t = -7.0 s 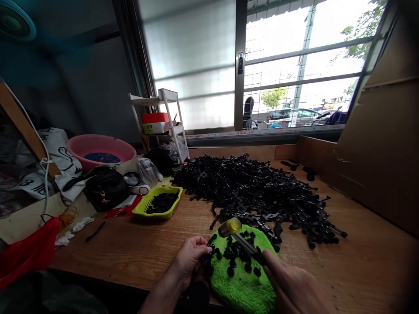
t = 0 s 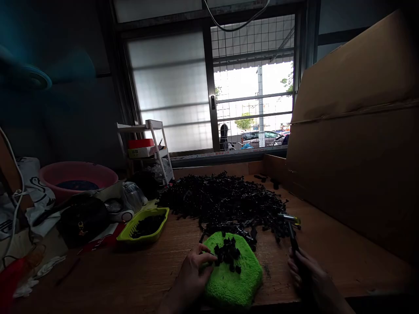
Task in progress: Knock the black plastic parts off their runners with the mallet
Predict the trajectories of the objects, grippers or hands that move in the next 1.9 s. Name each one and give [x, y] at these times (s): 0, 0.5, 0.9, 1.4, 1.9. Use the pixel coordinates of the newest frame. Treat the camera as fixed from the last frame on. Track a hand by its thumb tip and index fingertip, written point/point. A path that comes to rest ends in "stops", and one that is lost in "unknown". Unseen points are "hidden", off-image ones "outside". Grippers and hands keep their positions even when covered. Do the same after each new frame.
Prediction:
left hand: [212, 268]/[219, 265] [206, 258]/[211, 250] [210, 273]/[216, 275] [208, 252]/[210, 256] [219, 245]/[222, 245]

